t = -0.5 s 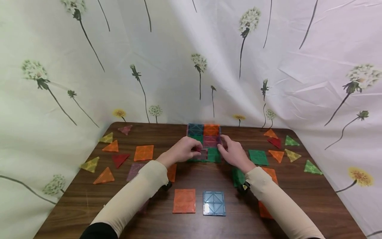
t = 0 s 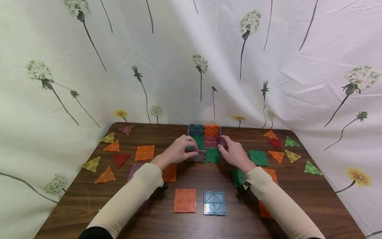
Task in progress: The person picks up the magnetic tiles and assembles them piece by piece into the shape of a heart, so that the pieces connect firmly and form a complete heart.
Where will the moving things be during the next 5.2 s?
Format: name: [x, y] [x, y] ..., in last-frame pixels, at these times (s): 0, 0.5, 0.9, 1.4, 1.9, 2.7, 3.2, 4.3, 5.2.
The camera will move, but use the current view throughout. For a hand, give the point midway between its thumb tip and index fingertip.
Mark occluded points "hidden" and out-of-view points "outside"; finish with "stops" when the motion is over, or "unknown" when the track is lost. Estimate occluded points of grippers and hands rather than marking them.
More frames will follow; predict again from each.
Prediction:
blue square tile: hidden [233, 160] [234, 157] [236, 158] [238, 160] [212, 156] stops
left hand: [190, 153] [184, 143] [183, 142] [182, 143] [183, 143] [182, 143] [182, 143] [177, 143] [140, 155]
right hand: [212, 140] [213, 141] [223, 153] [226, 153] [226, 156] [201, 154] [202, 155] [213, 141] [213, 142]

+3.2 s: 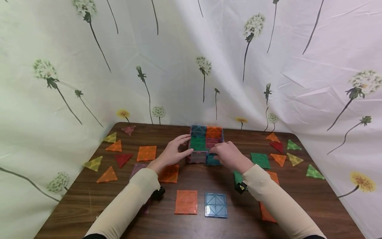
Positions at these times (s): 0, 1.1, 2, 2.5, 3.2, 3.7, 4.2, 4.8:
orange square tile: [146, 153] [146, 153] [148, 153] [159, 141] [194, 129] [197, 131] stops
left hand: [184, 143] [180, 143] [143, 155] [154, 142] [189, 130] [191, 131] [187, 130] [188, 130]
right hand: [203, 157] [215, 143] [216, 143] [216, 143] [217, 141] [216, 141] [216, 141] [220, 142]

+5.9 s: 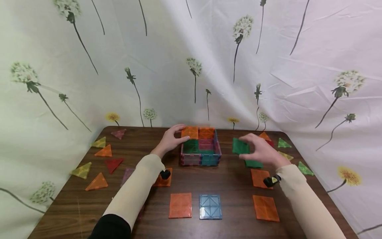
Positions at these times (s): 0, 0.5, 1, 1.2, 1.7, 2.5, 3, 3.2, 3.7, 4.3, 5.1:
green square tile: [241, 146] [214, 133] [208, 134] stops
orange square tile: [163, 179] [163, 179] [163, 179] [163, 179] [163, 179] [163, 179] [162, 178] [162, 178] [162, 178] [162, 167] [189, 144]
left hand: [180, 131] [180, 132] [181, 132] [182, 132] [181, 132] [159, 158] [157, 176] [158, 177] [158, 177] [158, 167] [184, 145]
right hand: [230, 148] [203, 134] [197, 133] [198, 133] [204, 134] stops

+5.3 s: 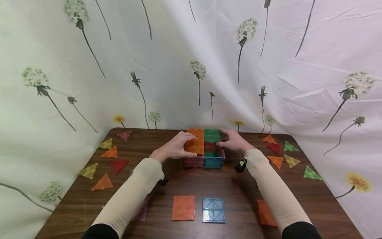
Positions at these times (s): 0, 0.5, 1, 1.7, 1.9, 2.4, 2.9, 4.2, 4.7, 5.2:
purple square tile: [195, 163] [195, 163] [195, 163] [195, 163] [195, 163] [195, 163] [195, 163] [194, 162] [193, 152] [193, 145]
blue square tile: [214, 163] [214, 163] [214, 163] [214, 163] [214, 163] [214, 163] [214, 163] [214, 163] [211, 153] [209, 147]
orange square tile: [196, 133] [196, 133] [196, 133] [196, 133] [196, 133] [196, 133] [196, 133] [195, 135] [194, 127] [194, 122]
green square tile: [212, 135] [212, 135] [212, 135] [212, 135] [212, 135] [212, 135] [212, 135] [212, 135] [211, 128] [209, 123]
orange square tile: [195, 147] [195, 147] [195, 147] [195, 147] [195, 147] [195, 147] [195, 147] [195, 147] [194, 139] [193, 133]
green square tile: hidden hidden [253, 162] [257, 162] [257, 163] [257, 162] [250, 151] [213, 149] [211, 140] [209, 134]
multicolored magnetic tile box: [205, 149] [205, 149] [205, 149] [205, 149] [205, 149] [205, 149] [205, 149] [204, 148] [202, 140] [201, 134]
left hand: [189, 147] [184, 144] [183, 144] [183, 144] [182, 144] [183, 144] [183, 144] [181, 147] [180, 143] [179, 138]
right hand: [210, 136] [209, 136] [219, 136] [246, 162] [246, 163] [247, 163] [239, 153] [211, 151] [208, 144] [206, 137]

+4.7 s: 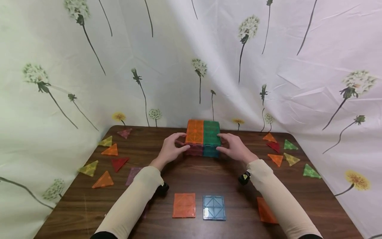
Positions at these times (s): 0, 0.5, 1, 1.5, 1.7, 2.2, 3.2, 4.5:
blue square tile: [212, 151] [210, 145] stops
red triangle tile: [119, 164] [119, 164] [119, 164] [119, 164] hidden hidden [122, 157] [188, 152]
orange triangle tile: [276, 159] [276, 159] [276, 159] [276, 159] [276, 159] [274, 157] [268, 150] [204, 160]
left hand: [181, 141] [180, 136] [174, 144] [152, 149] [141, 150] [120, 157] [119, 160] [185, 153]
right hand: [209, 142] [207, 135] [211, 138] [235, 146] [251, 149] [263, 159] [256, 151] [199, 158]

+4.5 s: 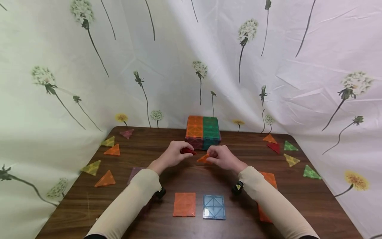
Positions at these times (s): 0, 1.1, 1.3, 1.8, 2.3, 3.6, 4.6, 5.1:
red triangle tile: [188, 151] [197, 159] stops
orange triangle tile: [106, 179] [106, 179] [106, 179] [106, 179] [106, 179] [110, 177] [159, 157] [181, 158]
left hand: [186, 153] [192, 157] [191, 156] [157, 150] [118, 157] [108, 178] [155, 155] [171, 156]

